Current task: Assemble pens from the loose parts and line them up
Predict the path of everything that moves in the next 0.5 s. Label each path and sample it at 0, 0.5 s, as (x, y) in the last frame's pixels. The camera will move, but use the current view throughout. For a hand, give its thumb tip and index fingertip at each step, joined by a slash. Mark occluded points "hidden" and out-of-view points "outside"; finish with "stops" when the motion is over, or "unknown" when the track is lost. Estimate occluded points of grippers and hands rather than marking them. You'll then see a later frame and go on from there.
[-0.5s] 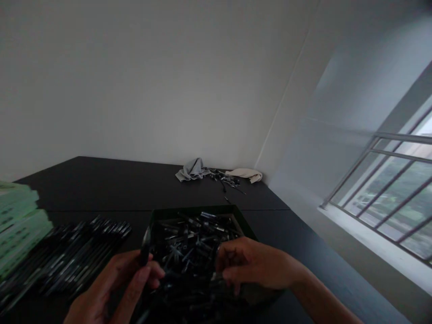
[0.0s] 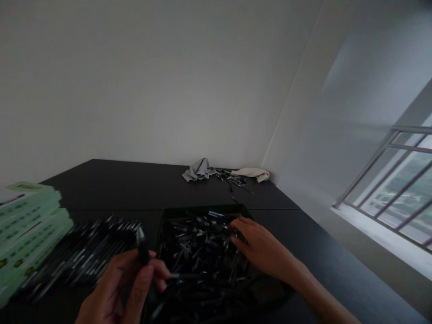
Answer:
right hand: (232, 239)/(225, 235) (192, 304)/(176, 290)

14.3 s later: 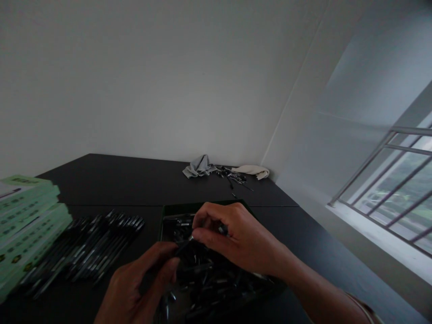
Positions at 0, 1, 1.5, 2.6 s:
black pen with silver tip: (169, 257) (158, 249) (145, 239) (131, 236)
right hand: (195, 234)/(195, 237) (196, 210)/(196, 221) (179, 255)/(173, 260) (171, 276)/(162, 271)

